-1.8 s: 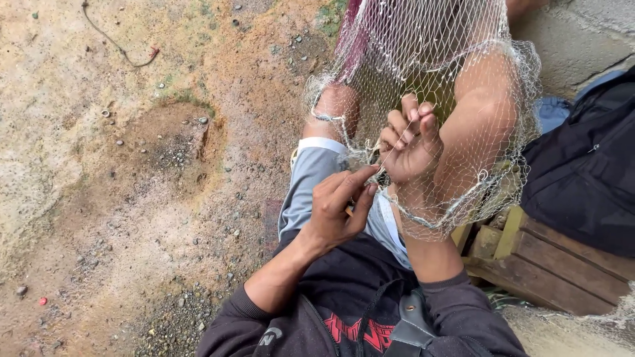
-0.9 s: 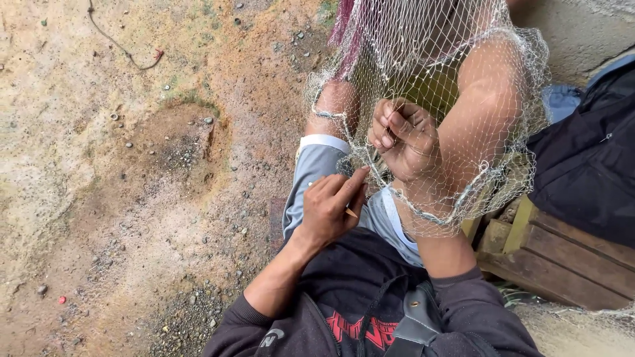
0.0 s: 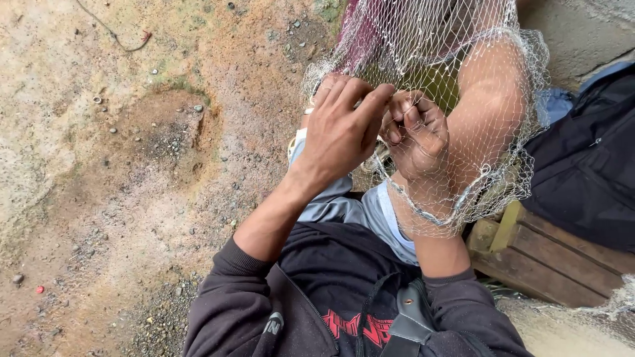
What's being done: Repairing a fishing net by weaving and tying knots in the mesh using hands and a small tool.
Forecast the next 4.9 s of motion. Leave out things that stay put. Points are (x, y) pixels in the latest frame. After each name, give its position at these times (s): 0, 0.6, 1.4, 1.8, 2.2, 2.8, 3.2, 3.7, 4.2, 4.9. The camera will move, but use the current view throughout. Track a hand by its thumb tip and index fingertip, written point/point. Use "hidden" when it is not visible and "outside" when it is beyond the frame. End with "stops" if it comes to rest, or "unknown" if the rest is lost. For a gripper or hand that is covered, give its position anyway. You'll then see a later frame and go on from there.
thin wooden netting needle: (345, 107) (447, 119) (397, 127) (369, 146) (345, 162) (368, 108) (354, 166) (351, 197) (344, 186) (371, 112)
left hand: (377, 105)/(392, 90) (471, 143)/(477, 139) (405, 166)/(433, 101) (337, 120)/(358, 87) (359, 150)/(371, 128) (399, 109)/(402, 107) (381, 165)/(385, 157) (359, 183)/(380, 173) (351, 180)/(369, 168) (376, 117)/(381, 109)
right hand: (409, 107)/(405, 111) (402, 109)/(404, 106) (416, 112)/(407, 92) (407, 104)/(403, 109) (397, 103)/(396, 104) (401, 103)/(400, 100) (401, 102)/(400, 107) (393, 110)/(392, 115) (388, 120)/(388, 118) (400, 115)/(396, 113)

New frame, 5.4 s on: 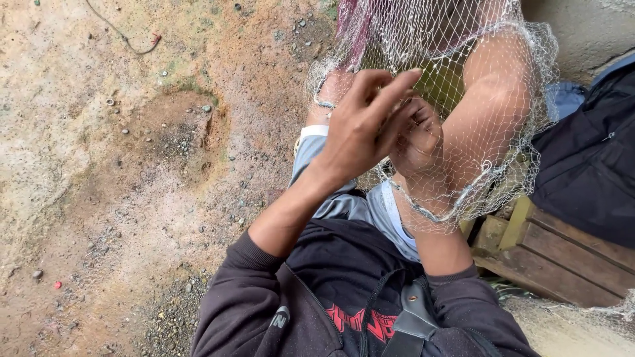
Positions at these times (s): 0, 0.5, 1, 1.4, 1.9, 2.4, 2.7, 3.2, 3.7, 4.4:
thin wooden netting needle: (382, 97) (349, 94) (340, 93) (360, 119) (340, 151) (324, 167) (331, 141) (344, 95) (343, 86) (341, 71)
left hand: (409, 103)/(415, 72) (397, 116)/(412, 110) (388, 113)/(377, 104) (391, 137)/(400, 120) (343, 155)/(355, 136) (358, 169)/(376, 162) (357, 166)/(379, 155) (384, 103)/(380, 95) (437, 155)/(444, 146) (382, 102)/(382, 97)
right hand: (399, 110)/(398, 105) (405, 102)/(402, 109) (403, 103)/(398, 105) (402, 103)/(393, 103) (399, 106)/(398, 105) (393, 111)/(392, 110) (394, 115)/(392, 118) (398, 113)/(394, 110) (405, 101)/(402, 88) (400, 103)/(399, 101)

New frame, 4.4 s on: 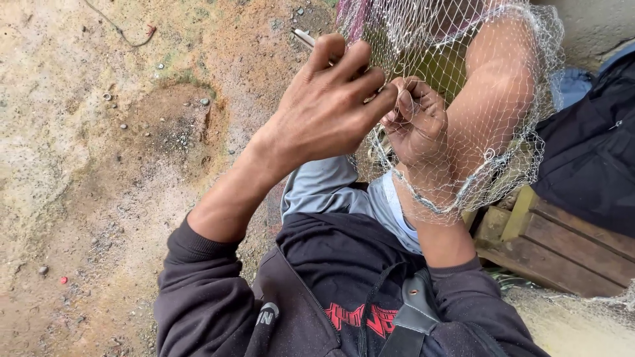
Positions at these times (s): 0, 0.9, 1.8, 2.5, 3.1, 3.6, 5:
thin wooden netting needle: (335, 61) (366, 65) hidden (340, 63) (364, 194) (367, 93) (368, 93)
left hand: (379, 94)/(378, 89) (382, 91)/(353, 107) (343, 146)/(372, 130) (380, 42)/(397, 47) (369, 197)/(379, 194) (373, 98)/(381, 91) (389, 88)/(385, 85)
right hand: (399, 94)/(398, 91) (396, 98)/(391, 93) (398, 93)/(396, 92) (395, 98)/(402, 91) (402, 104)/(403, 103) (422, 96)/(421, 97) (414, 103)/(415, 90)

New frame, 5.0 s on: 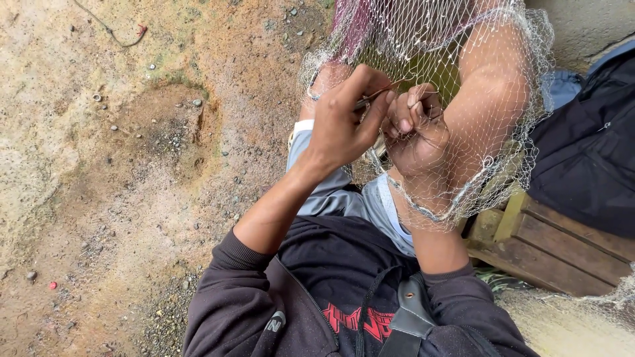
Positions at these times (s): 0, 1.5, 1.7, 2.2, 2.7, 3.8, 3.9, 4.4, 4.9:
thin wooden netting needle: (367, 98) (351, 87) (362, 38) (400, 77) hidden hidden hidden hidden (370, 103)
left hand: (388, 93)/(384, 90) (403, 90)/(398, 68) (399, 71)/(380, 80) (448, 146)/(463, 141) (368, 141)/(356, 101) (358, 166)/(367, 152) (358, 166)/(369, 153) (354, 152)/(357, 131) (375, 111)/(377, 104)
right hand: (413, 108)/(414, 95) (407, 108)/(408, 100) (408, 113)/(415, 94) (410, 106)/(408, 104) (411, 95)/(407, 93) (391, 105)/(387, 97) (391, 105)/(388, 96) (393, 107)/(388, 102) (402, 105)/(400, 101)

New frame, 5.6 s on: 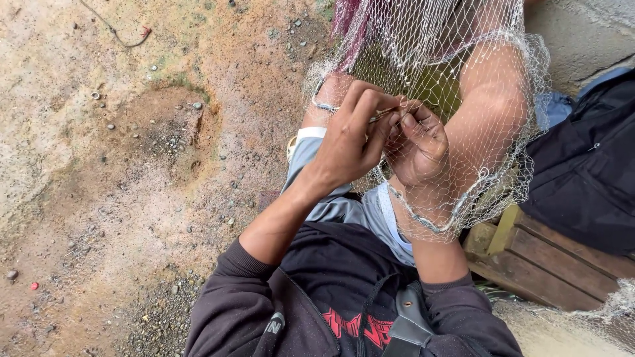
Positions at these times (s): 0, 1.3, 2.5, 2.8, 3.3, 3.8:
thin wooden netting needle: (377, 115) (367, 64) (382, 133) (293, 113) (306, 153) (306, 152)
left hand: (394, 114)/(396, 106) (390, 100)/(367, 117) (388, 177)/(399, 171) (356, 121)/(358, 87) (342, 166)/(370, 155) (337, 167)/(368, 155)
right hand: (398, 117)/(401, 106) (394, 124)/(392, 94) (409, 125)/(393, 105) (394, 122)/(390, 109) (386, 119)/(384, 111) (378, 126)/(374, 121)

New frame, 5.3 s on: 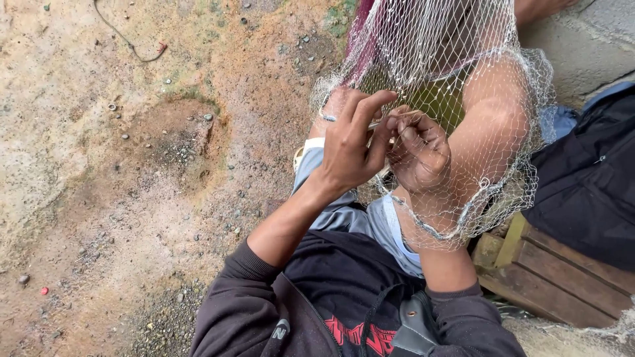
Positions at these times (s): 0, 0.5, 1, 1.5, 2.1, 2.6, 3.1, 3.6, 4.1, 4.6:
white mesh fishing net: (435, 119) (435, 120) (436, 120) (435, 122) (437, 127) (441, 129) (445, 130) stops
thin wooden netting needle: (379, 121) (371, 128) (370, 130) (386, 111) (372, 106) (349, 92) (344, 96) (344, 93) (352, 93) (364, 126)
left hand: (387, 119)/(394, 93) (380, 121)/(384, 101) (378, 124)/(380, 102) (410, 119)/(418, 100) (417, 136)/(434, 128) (397, 116)/(390, 124) (397, 120)/(389, 122) (360, 106)/(358, 105) (392, 115)/(369, 116) (402, 160)/(405, 162)
right hand: (403, 128)/(402, 122) (402, 127)/(401, 122) (403, 128)/(401, 122) (395, 130)/(391, 120) (398, 127)/(394, 120) (400, 132)/(397, 118) (399, 128)/(396, 119) (400, 127)/(396, 115) (399, 125)/(394, 123) (424, 134)/(393, 113)

